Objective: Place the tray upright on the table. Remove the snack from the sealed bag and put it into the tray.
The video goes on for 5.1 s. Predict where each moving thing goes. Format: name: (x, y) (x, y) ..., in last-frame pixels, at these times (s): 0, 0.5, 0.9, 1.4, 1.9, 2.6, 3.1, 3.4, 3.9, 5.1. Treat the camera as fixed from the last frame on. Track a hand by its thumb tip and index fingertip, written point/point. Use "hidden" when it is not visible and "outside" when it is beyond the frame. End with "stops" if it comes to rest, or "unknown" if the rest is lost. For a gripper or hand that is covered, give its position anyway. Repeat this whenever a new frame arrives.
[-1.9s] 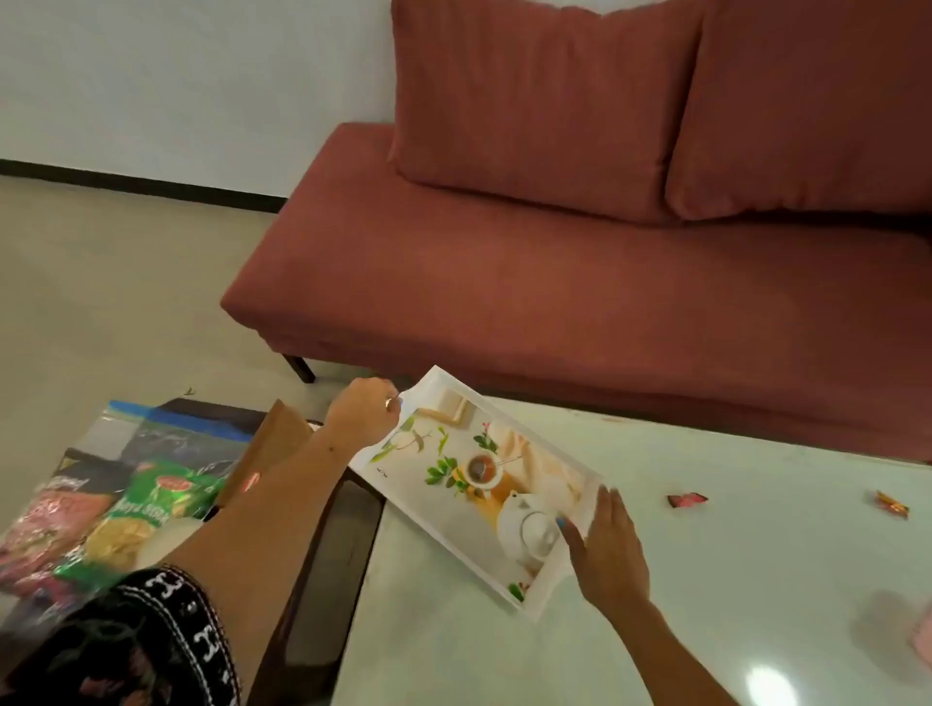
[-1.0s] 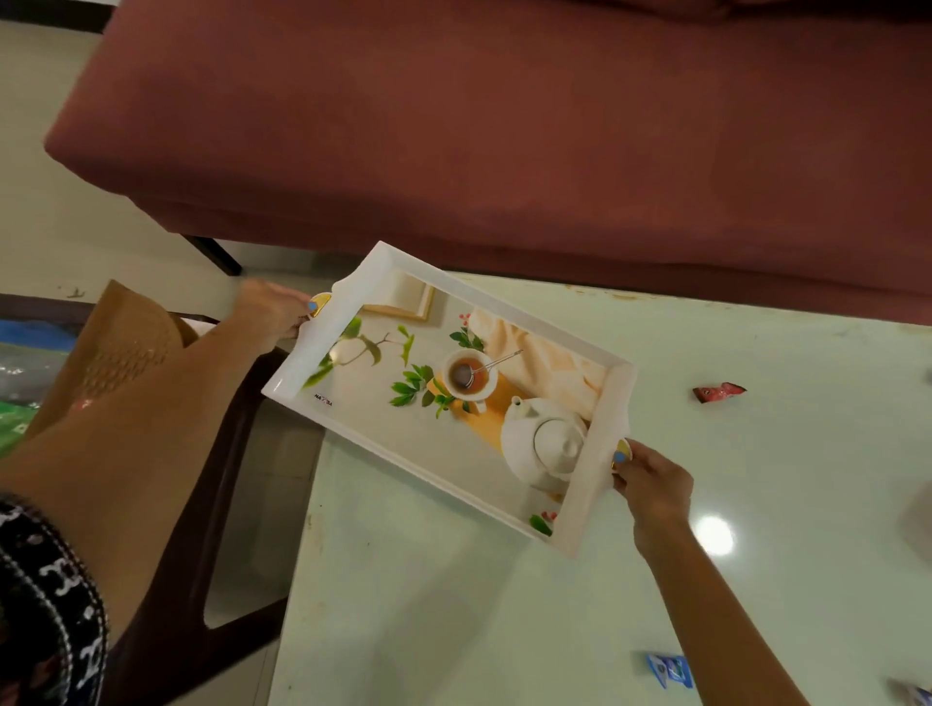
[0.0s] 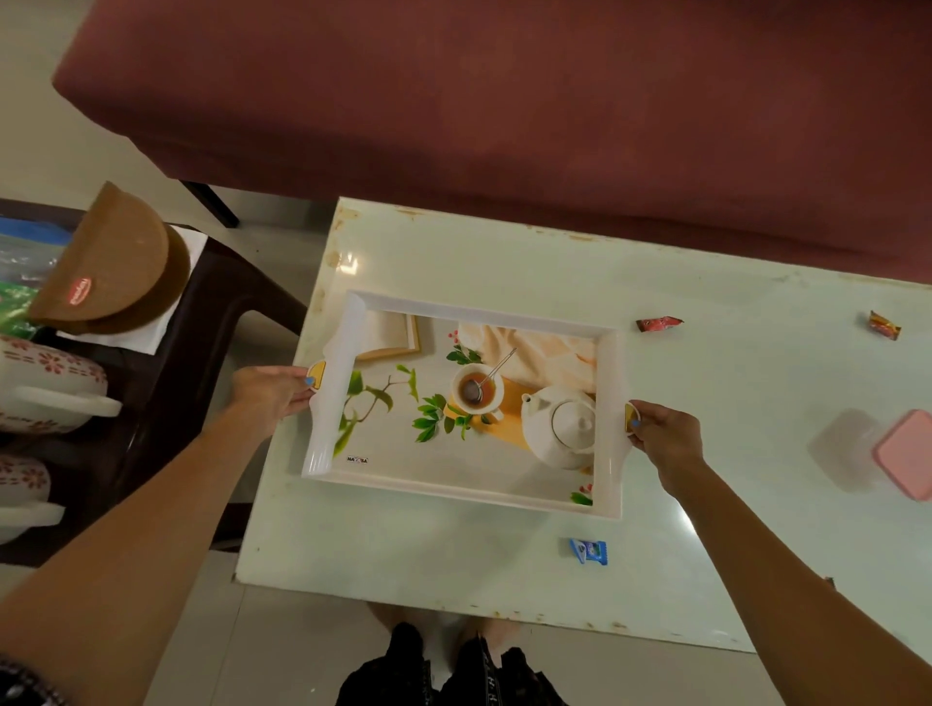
clear zip bag with blue seal: (23, 269) (23, 269) (23, 269) (23, 269) outside outside (17, 73) (267, 149) (543, 356) (517, 370)
green soya sticks packet: (15, 310) (15, 310) (15, 310) (15, 310) (15, 310) outside (20, 130) (269, 266) (565, 417) (480, 504)
black and orange snack packet: outside outside outside outside outside outside outside (47, 73) hidden hidden
left hand: (317, 380)/(310, 375) (311, 376)/(299, 370) (77, 452)/(65, 423) outside outside outside outside (43, 111)/(146, 208) (517, 100)/(518, 187) (570, 278)/(550, 328)
right hand: (631, 424)/(627, 408) (637, 417)/(645, 397) (509, 320)/(519, 298) outside outside outside outside outside (547, 173)/(511, 240) (590, 275)/(583, 364)

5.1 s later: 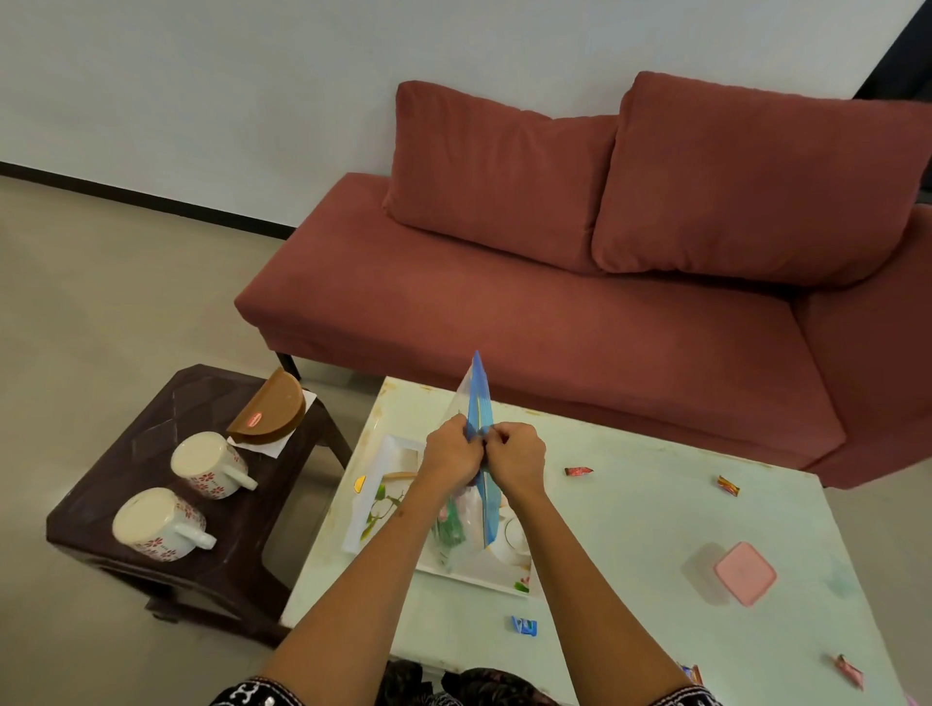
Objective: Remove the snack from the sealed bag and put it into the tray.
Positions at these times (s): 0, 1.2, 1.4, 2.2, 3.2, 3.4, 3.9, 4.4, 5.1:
clear zip bag with blue seal: (473, 473) (506, 483) (513, 481) (479, 498) (482, 494) (475, 472) (469, 452) (461, 466) (489, 485)
green soya sticks packet: (450, 524) (479, 510) (482, 508) hidden (474, 437) (540, 382) (578, 468) (548, 546) (557, 527)
black and orange snack packet: hidden (501, 467) (503, 462) hidden (442, 467) (453, 467) (446, 453) (439, 465) (462, 485)
left hand: (481, 430)/(474, 444) (456, 467)/(461, 428) (463, 464)/(468, 424) (444, 471)/(438, 430) (452, 469)/(440, 437) (446, 459)/(436, 428) (425, 444)/(417, 412) (408, 460)/(409, 425) (454, 474)/(446, 431)
right hand: (488, 430)/(482, 455) (578, 469)/(577, 451) (574, 471)/(575, 437) (433, 510)/(438, 484) (487, 426)/(489, 436) (563, 377)/(568, 385) (586, 461)/(586, 455) (585, 560)/(573, 551) (469, 496)/(481, 490)

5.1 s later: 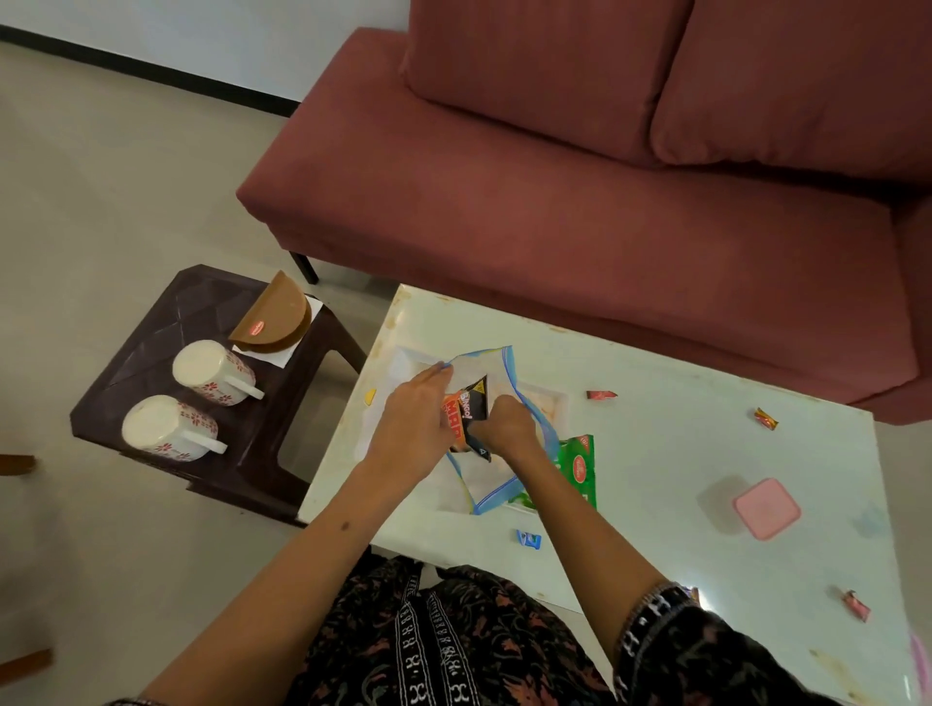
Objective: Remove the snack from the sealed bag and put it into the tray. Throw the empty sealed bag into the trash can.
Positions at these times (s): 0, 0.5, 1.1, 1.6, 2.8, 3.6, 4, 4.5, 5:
clear zip bag with blue seal: (492, 425) (492, 424) (439, 388) (442, 394) (498, 436) (494, 470) (545, 554) (682, 695) outside
black and orange snack packet: (466, 418) (470, 407) (586, 366) (528, 397) (553, 420) stops
left hand: (455, 409)/(450, 358) (455, 413)/(456, 363) (392, 388)/(390, 352) (389, 388)/(392, 349) (438, 384)/(464, 385) (522, 460)/(462, 395) (531, 585)/(533, 540) outside/(697, 704) outside
right hand: (475, 427)/(489, 419) (486, 412)/(496, 412) (598, 354)/(606, 357) (561, 405)/(553, 399) (542, 418)/(523, 427) (497, 481)/(472, 473) (565, 601)/(579, 574) outside outside

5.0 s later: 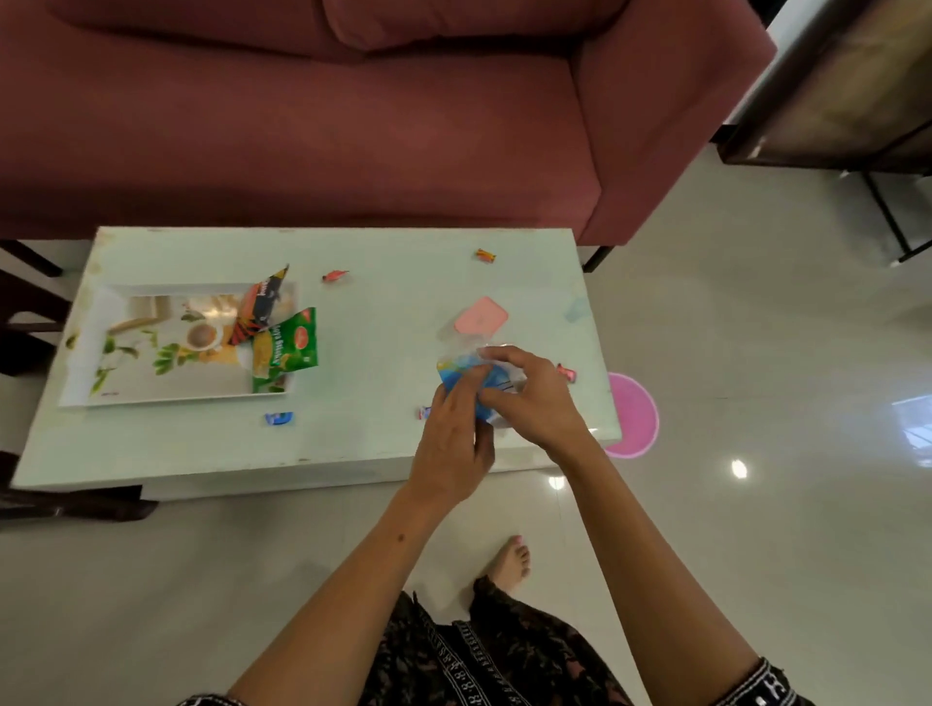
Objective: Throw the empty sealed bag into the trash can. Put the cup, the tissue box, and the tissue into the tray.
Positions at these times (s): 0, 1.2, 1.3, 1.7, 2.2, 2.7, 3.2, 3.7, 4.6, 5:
clear zip bag with blue seal: (478, 384) (640, 394) (634, 400) (612, 414) (612, 414) (612, 414) (612, 414) hidden hidden hidden
left hand: (491, 416)/(490, 365) (637, 365)/(632, 347) (631, 367)/(626, 352) (622, 360)/(625, 350) (613, 344)/(609, 333) (588, 290)/(562, 277) (410, 279)/(397, 269) (127, 323)/(129, 301) outside outside
right hand: (492, 393)/(488, 354) (669, 402)/(660, 389) (665, 408)/(657, 398) (627, 415)/(626, 397) (662, 363)/(657, 360) (665, 294)/(660, 286) (497, 267)/(495, 256) (245, 284)/(252, 270) outside outside

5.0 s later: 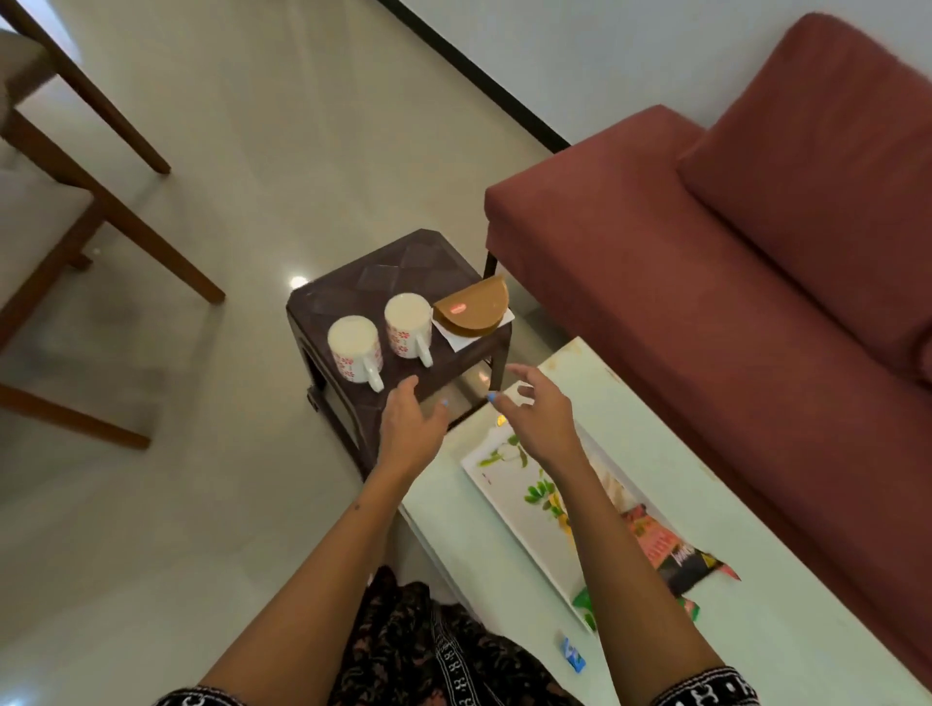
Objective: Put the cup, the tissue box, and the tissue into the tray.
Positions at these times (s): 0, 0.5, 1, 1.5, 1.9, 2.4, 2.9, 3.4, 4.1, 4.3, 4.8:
white floral mug: (355, 348) (361, 345) (367, 353) (406, 377) (495, 453) (548, 503) (560, 517) (566, 511) (557, 511) stops
white floral mug: (409, 325) (407, 322) (407, 333) (446, 354) (536, 430) (583, 477) (582, 486) (587, 482) (596, 487) stops
left hand: (440, 399)/(411, 373) (366, 365)/(363, 311) (360, 363)/(369, 318) (411, 394)/(409, 344) (507, 483)/(501, 425) (560, 530)/(556, 474) (568, 537)/(567, 483) (577, 532)/(567, 470) (485, 354)/(473, 332) (463, 317)/(460, 298) (454, 306)/(459, 288)
right hand: (486, 387)/(500, 363) (400, 327)/(408, 293) (397, 338)/(394, 297) (438, 366)/(437, 316) (540, 454)/(534, 396) (589, 495)/(582, 443) (583, 503)/(579, 458) (595, 500)/(594, 452) (547, 347)/(555, 340) (505, 314)/(512, 311) (483, 309)/(495, 326)

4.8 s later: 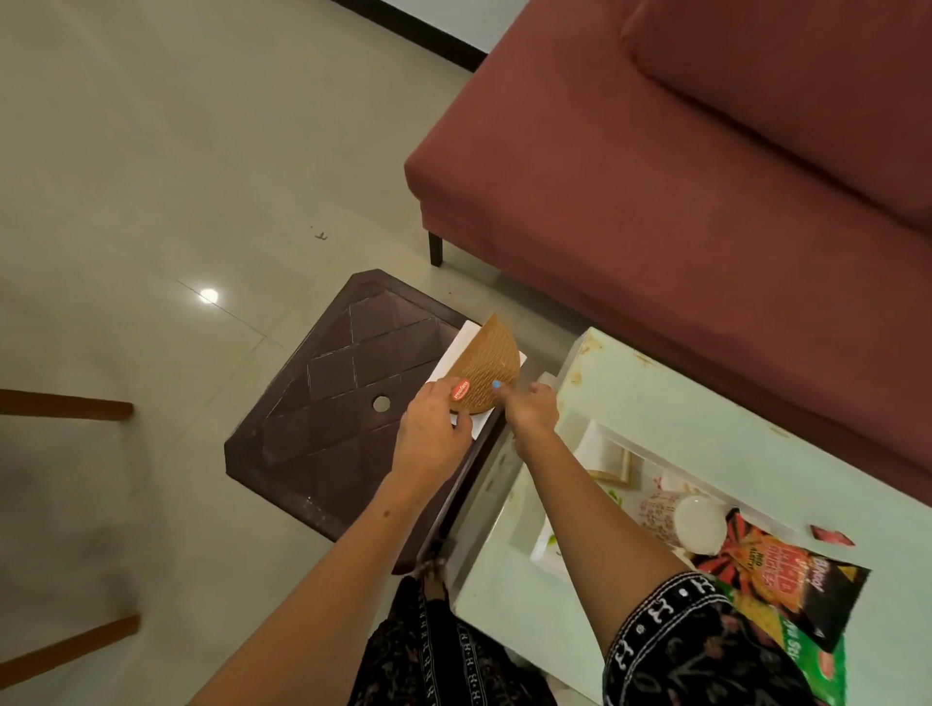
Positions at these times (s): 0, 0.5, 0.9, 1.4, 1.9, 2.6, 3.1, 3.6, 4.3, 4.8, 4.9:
brown semicircular tissue holder: (485, 367) (484, 349) (554, 408) (618, 493) (606, 507) stops
white folded tissue: (456, 354) (456, 354) (456, 354) (456, 354) (456, 354) (456, 354) (476, 378) (528, 419) (609, 507) (600, 504) (598, 504)
left hand: (464, 411)/(458, 377) (470, 391)/(462, 364) (542, 436)/(537, 430) (610, 524)/(604, 511) (592, 530)/(588, 518) (468, 415)/(454, 403) (462, 392)/(429, 373) (514, 445)/(511, 439) (607, 548)/(613, 533) (594, 546)/(592, 537) (591, 547)/(587, 539)
right hand: (496, 382)/(514, 389) (486, 368)/(490, 364) (562, 424)/(573, 410) (633, 519)/(641, 497) (621, 544)/(628, 506) (546, 442)/(555, 439) (479, 406)/(504, 405) (540, 448)/(548, 449) (626, 569)/(629, 537) (614, 558)/(609, 556) (613, 559)/(603, 557)

